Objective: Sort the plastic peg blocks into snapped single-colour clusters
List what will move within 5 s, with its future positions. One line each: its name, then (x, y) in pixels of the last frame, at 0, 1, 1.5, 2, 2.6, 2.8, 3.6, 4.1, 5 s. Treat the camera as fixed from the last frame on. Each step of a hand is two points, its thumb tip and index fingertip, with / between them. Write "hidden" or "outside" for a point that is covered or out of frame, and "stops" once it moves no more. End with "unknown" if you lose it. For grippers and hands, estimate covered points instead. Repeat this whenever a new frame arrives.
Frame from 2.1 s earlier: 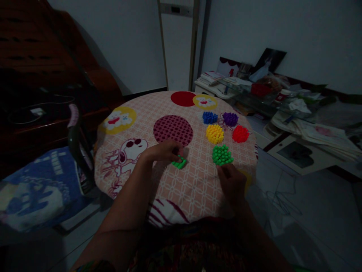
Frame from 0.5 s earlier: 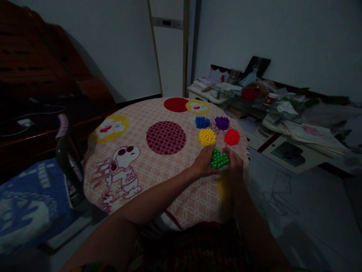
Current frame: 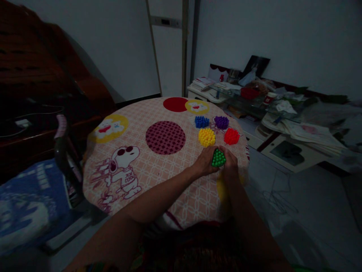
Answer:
green peg block cluster: (218, 158) (218, 156) (162, 144) (157, 142) hidden hidden hidden hidden hidden
red peg block cluster: (231, 136) (220, 137) (175, 143) (175, 139) hidden hidden hidden hidden hidden
yellow peg block cluster: (206, 137) (206, 137) (171, 126) (172, 127) (160, 131) hidden hidden hidden hidden
blue peg block cluster: (201, 122) (201, 122) (201, 122) (196, 125) (174, 135) hidden hidden hidden hidden
purple peg block cluster: (221, 122) (221, 122) (221, 122) (202, 118) (178, 133) hidden hidden hidden hidden
left hand: (218, 169)/(220, 149) (216, 159)/(220, 153) (158, 133)/(158, 127) (186, 158)/(191, 152) (155, 138)/(158, 131) (177, 139)/(177, 129) (136, 124)/(126, 121) (167, 132)/(168, 125) (156, 133)/(156, 122)
right hand: (226, 150)/(219, 147) (221, 130)/(225, 126) (186, 119)/(185, 114) (195, 120)/(197, 118) (180, 123)/(177, 119) (206, 123)/(206, 121) (177, 125)/(174, 126) (187, 124)/(187, 122) (184, 132)/(180, 131)

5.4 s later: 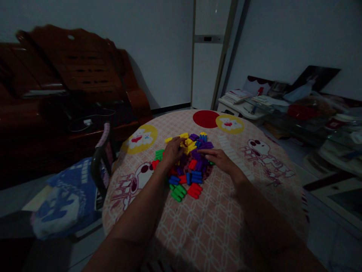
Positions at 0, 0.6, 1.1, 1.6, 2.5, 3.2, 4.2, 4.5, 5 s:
green peg block: (211, 162) (211, 160) (218, 159) stops
purple peg block: hidden hidden (211, 147) (224, 144) (229, 144) (227, 142) stops
left hand: (182, 147)/(185, 139) (183, 153)/(189, 154) (175, 141)/(176, 134) (189, 143)/(189, 138) (190, 149)/(193, 148) (190, 149)/(193, 147) (198, 151)/(203, 146) (199, 145)/(203, 140) (205, 146)/(206, 146)
right hand: (206, 156)/(199, 150) (206, 166)/(201, 159) (210, 153)/(211, 145) (221, 145)/(224, 142) (229, 146)/(228, 140) (226, 146)/(222, 145) (221, 149)/(219, 152) (220, 148)/(217, 150) (201, 156)/(204, 144)

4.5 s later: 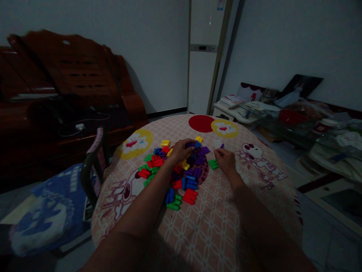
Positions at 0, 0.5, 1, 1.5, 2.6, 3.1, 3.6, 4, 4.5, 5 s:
purple peg block: hidden (201, 154) (229, 143) (228, 148) (224, 148) (224, 148) (224, 148) (224, 148) hidden hidden
purple peg block: hidden hidden (205, 150) (205, 150) (204, 150) (224, 141) (230, 147) stops
left hand: (194, 149)/(198, 144) (200, 150)/(201, 150) (193, 145)/(194, 143) (190, 146)/(192, 143) (197, 158)/(199, 158) (197, 159)/(198, 159) (197, 158)/(198, 159) (196, 158)/(198, 156) stops
right hand: (215, 152)/(213, 154) (196, 160)/(200, 148) (224, 146)/(226, 140) (225, 151)/(226, 143) (204, 156)/(200, 155) (226, 145)/(225, 141) (231, 150)/(228, 145) (231, 147)/(228, 143) (202, 161)/(202, 158) (203, 156)/(201, 155)

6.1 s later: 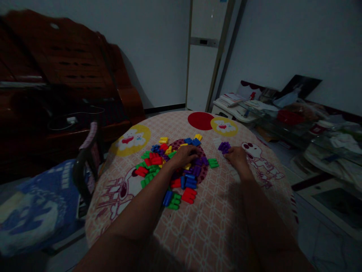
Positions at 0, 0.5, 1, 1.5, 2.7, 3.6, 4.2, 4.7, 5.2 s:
purple peg block: hidden (204, 160) (204, 160) (205, 157) (222, 150) (222, 151) hidden hidden hidden
purple peg block: hidden hidden hidden hidden (198, 164) (198, 162) (206, 152) (230, 154) (229, 151)

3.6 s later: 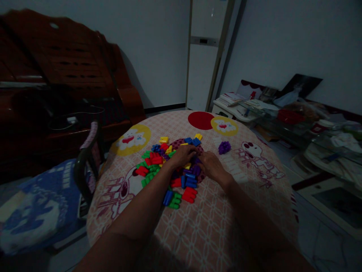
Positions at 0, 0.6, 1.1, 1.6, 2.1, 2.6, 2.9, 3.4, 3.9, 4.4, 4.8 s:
purple peg block: (199, 162) (206, 151) (230, 153) (229, 151) (228, 151) hidden hidden hidden hidden hidden hidden
purple peg block: hidden hidden (196, 171) (196, 171) (196, 171) (203, 158) (237, 141) (231, 148) (230, 148) hidden hidden
right hand: (198, 164)/(197, 161) (207, 153)/(206, 150) (233, 149)/(231, 151) (232, 147)/(229, 149) (202, 167)/(200, 168) (204, 157)/(204, 161) (239, 140)/(238, 143) (233, 144)/(233, 147) (236, 141)/(234, 145) (188, 171)/(191, 173) (195, 174)/(200, 173)

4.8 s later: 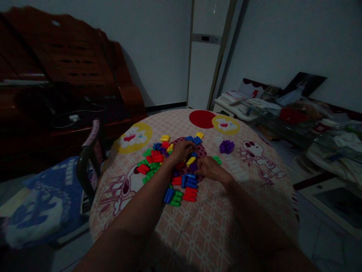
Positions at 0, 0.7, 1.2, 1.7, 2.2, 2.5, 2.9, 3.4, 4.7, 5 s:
purple peg block: (193, 167) (203, 156) (203, 149) (237, 140) (235, 148) (234, 149) (234, 149) (234, 149) hidden hidden
purple peg block: hidden hidden hidden hidden hidden hidden hidden hidden (202, 155) (226, 150)
left hand: (191, 148)/(197, 149) (201, 152)/(204, 151) (200, 148)/(197, 153) (198, 148)/(197, 151) (197, 150)/(197, 151) (195, 149)/(197, 151) (190, 151)/(199, 149) (189, 150)/(197, 148) (203, 154)/(204, 150) (195, 146)/(196, 144)
right hand: (196, 173)/(201, 171) (205, 162)/(209, 159) (202, 154)/(204, 149) (240, 140)/(240, 137) (237, 149)/(235, 145) (240, 150)/(236, 144) (228, 144)/(224, 142) (198, 162)/(192, 159) (204, 158)/(204, 158) (230, 152)/(228, 153)

